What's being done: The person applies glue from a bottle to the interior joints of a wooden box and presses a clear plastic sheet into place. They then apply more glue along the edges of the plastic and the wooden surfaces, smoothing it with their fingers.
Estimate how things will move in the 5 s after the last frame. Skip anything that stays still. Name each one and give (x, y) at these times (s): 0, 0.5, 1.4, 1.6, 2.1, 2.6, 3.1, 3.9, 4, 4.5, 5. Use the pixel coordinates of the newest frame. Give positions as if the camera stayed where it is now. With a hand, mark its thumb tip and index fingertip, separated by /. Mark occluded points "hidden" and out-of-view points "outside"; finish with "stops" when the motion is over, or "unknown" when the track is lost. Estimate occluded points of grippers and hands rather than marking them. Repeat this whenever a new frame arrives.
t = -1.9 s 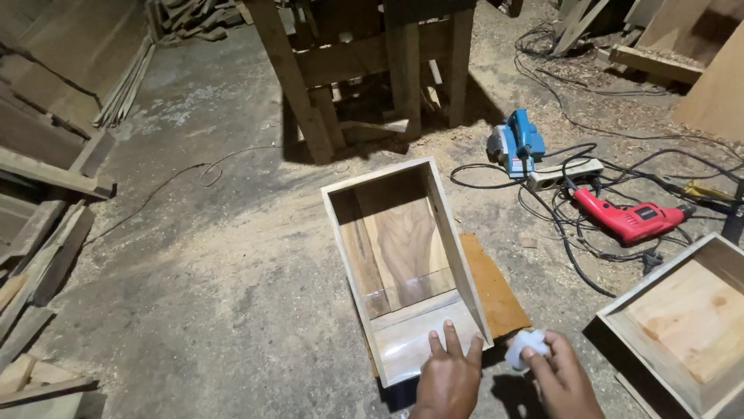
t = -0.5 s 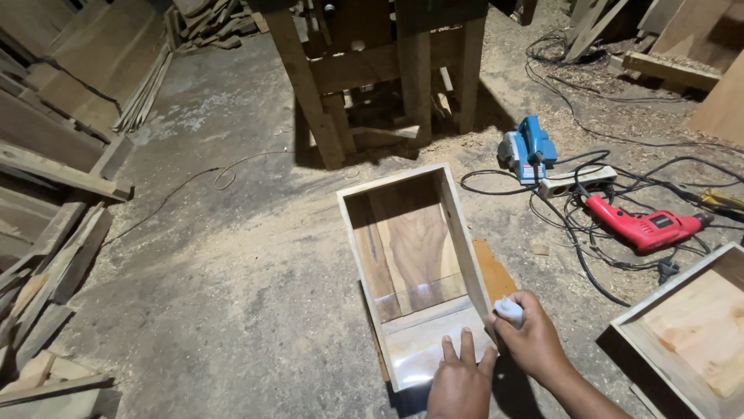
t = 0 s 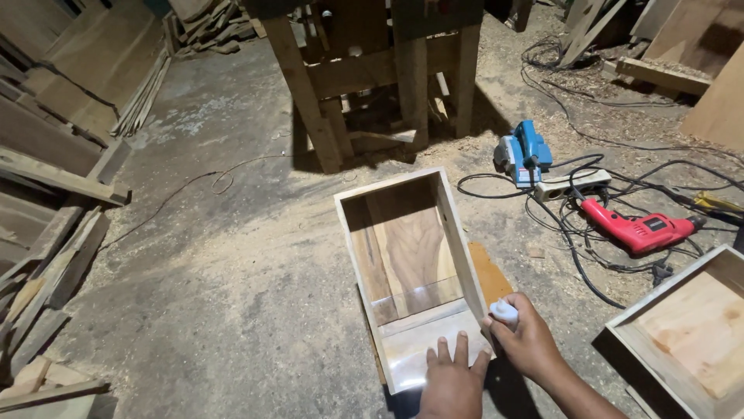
small white glue bottle: (503, 312) (504, 312) (503, 312) (504, 312) (500, 312) (493, 313) (497, 314) (474, 401) stops
left hand: (475, 385)/(483, 350) (451, 385)/(472, 360) (449, 381)/(475, 361) (444, 380)/(464, 365) (410, 383)/(425, 375) (407, 386)/(429, 373) (412, 385)/(430, 376) (413, 389)/(413, 389) (406, 387)/(404, 395) (401, 388)/(404, 380) (400, 396)/(405, 378)
right hand: (487, 321)/(498, 307) (487, 320)/(500, 308) (489, 320)/(499, 307) (488, 320)/(501, 309) (485, 319)/(499, 306) (473, 314)/(488, 308) (474, 313)/(491, 311) (475, 407)/(452, 365) (477, 411)/(452, 365) stops

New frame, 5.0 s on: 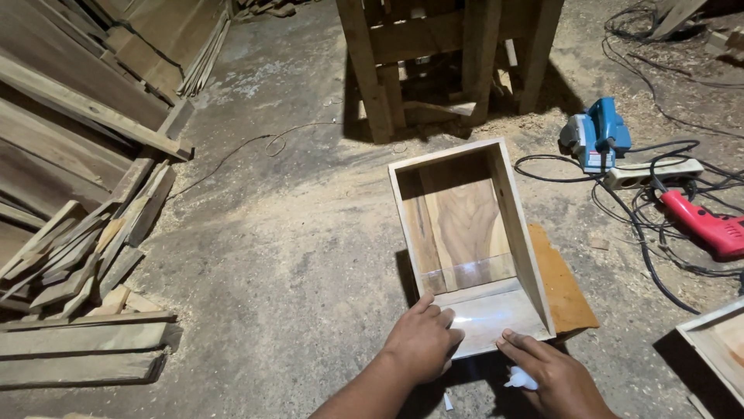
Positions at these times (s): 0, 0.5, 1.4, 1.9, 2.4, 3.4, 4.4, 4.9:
left hand: (445, 359)/(451, 344) (446, 344)/(447, 332) (445, 350)/(447, 328) (449, 360)/(456, 317) (445, 340)/(444, 330) (434, 374)/(459, 297) (443, 367)/(433, 348) (447, 353)/(441, 356)

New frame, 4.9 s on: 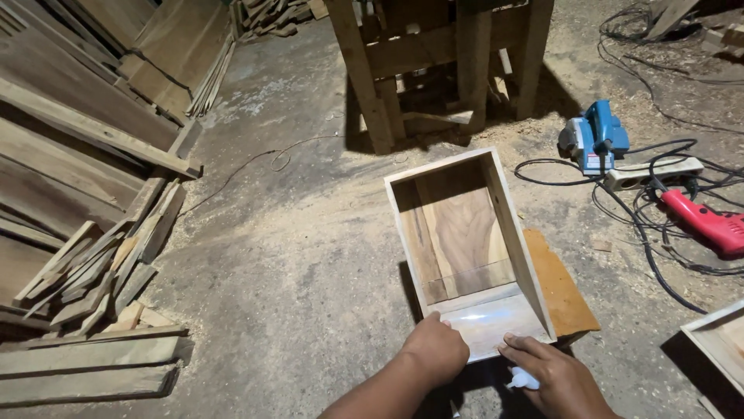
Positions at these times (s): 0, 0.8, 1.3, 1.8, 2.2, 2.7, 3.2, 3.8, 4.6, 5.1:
left hand: (449, 359)/(444, 363) (446, 359)/(439, 358) (442, 356)/(439, 340) unknown
right hand: (526, 389)/(498, 344) (523, 385)/(498, 341) (524, 378)/(500, 340) (510, 369)/(494, 335) (513, 371)/(495, 336) (509, 371)/(496, 337) (510, 372)/(495, 336) (513, 371)/(494, 334) (506, 366)/(495, 335) (514, 368)/(495, 335)

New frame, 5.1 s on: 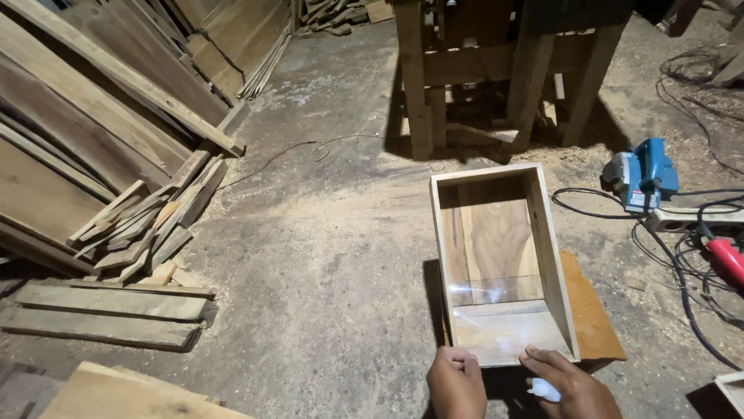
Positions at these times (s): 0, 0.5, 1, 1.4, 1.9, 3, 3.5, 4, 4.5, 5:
small white glue bottle: (544, 390) (546, 389) (552, 385) (541, 375) (515, 391) (492, 378) (488, 377) (490, 374) (490, 375) (505, 371)
left hand: (469, 356)/(464, 358) (465, 359)/(465, 362) (462, 358)/(466, 348) (459, 365)/(467, 354) (460, 357)/(467, 354) (451, 358)/(460, 350) stops
right hand: (535, 391)/(521, 355) (537, 390)/(521, 352) (538, 382)/(524, 351) (520, 379)/(518, 354) (508, 408)/(507, 393) (486, 387)/(503, 402) (480, 384)/(504, 402) (483, 381)/(506, 399) (484, 385)/(497, 400) (500, 384)/(491, 363)

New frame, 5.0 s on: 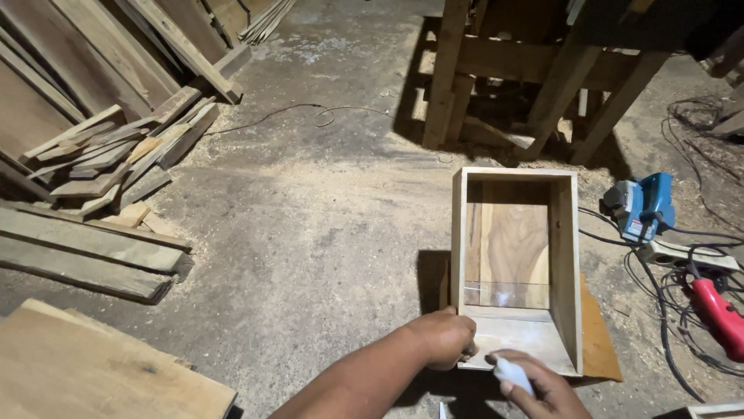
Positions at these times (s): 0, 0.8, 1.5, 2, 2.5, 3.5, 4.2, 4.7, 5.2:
open wooden box: (517, 269) (522, 270) (527, 274) (518, 273) (516, 270) (513, 273) (524, 286) (526, 288) (531, 288)
small white glue bottle: (511, 376) (489, 395) (495, 401) (495, 395) (526, 386) (583, 288) (600, 322) (599, 332) (637, 349)
left hand: (457, 357)/(471, 351) (454, 357)/(474, 354) (470, 356)/(468, 348) (479, 338)/(477, 338) (483, 339)/(481, 336) (498, 346)/(518, 330) (524, 362)/(515, 331) (547, 370)/(518, 331) (551, 368)/(519, 328)
right hand: (504, 388)/(497, 366) (490, 410)/(474, 358) (495, 412)/(482, 383) (502, 400)/(485, 383) (522, 394)/(510, 369) (565, 293)/(578, 287) (577, 319)/(596, 314) (574, 324)/(585, 326) (600, 338)/(604, 344)

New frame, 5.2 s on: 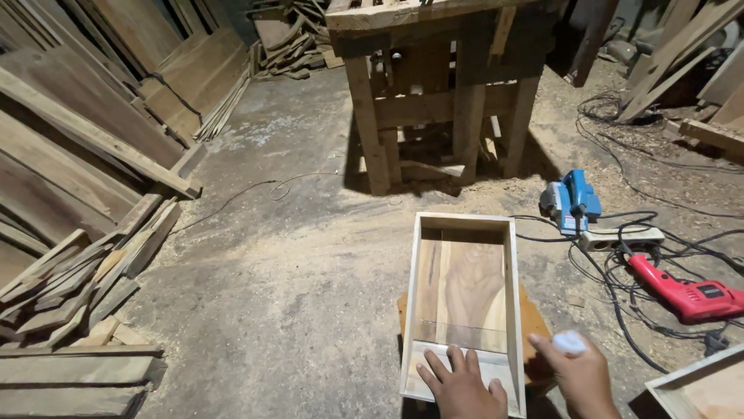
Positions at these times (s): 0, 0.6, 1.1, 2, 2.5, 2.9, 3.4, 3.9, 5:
small white glue bottle: (568, 342) (547, 347) (533, 339) (529, 334) (524, 358) (537, 325) (502, 307) (503, 314) (498, 316)
clear plastic sheet: (462, 363) (464, 359) (463, 357) (461, 353) (447, 356) (449, 360) stops
left hand: (496, 385)/(464, 352) (498, 382)/(468, 350) (501, 375)/(470, 343) (485, 367)/(468, 345) (471, 377)/(453, 357) (474, 382)/(455, 356) (468, 378)/(453, 358) (485, 389)/(486, 383) (452, 376)/(441, 355)
right hand: (536, 341)/(542, 345) (523, 346)/(529, 353) (508, 341)/(513, 341) (507, 339)/(520, 336) (498, 361)/(510, 362) (510, 330)/(518, 330) (490, 318)/(497, 306) (490, 324)/(496, 317) (487, 323)/(495, 325)

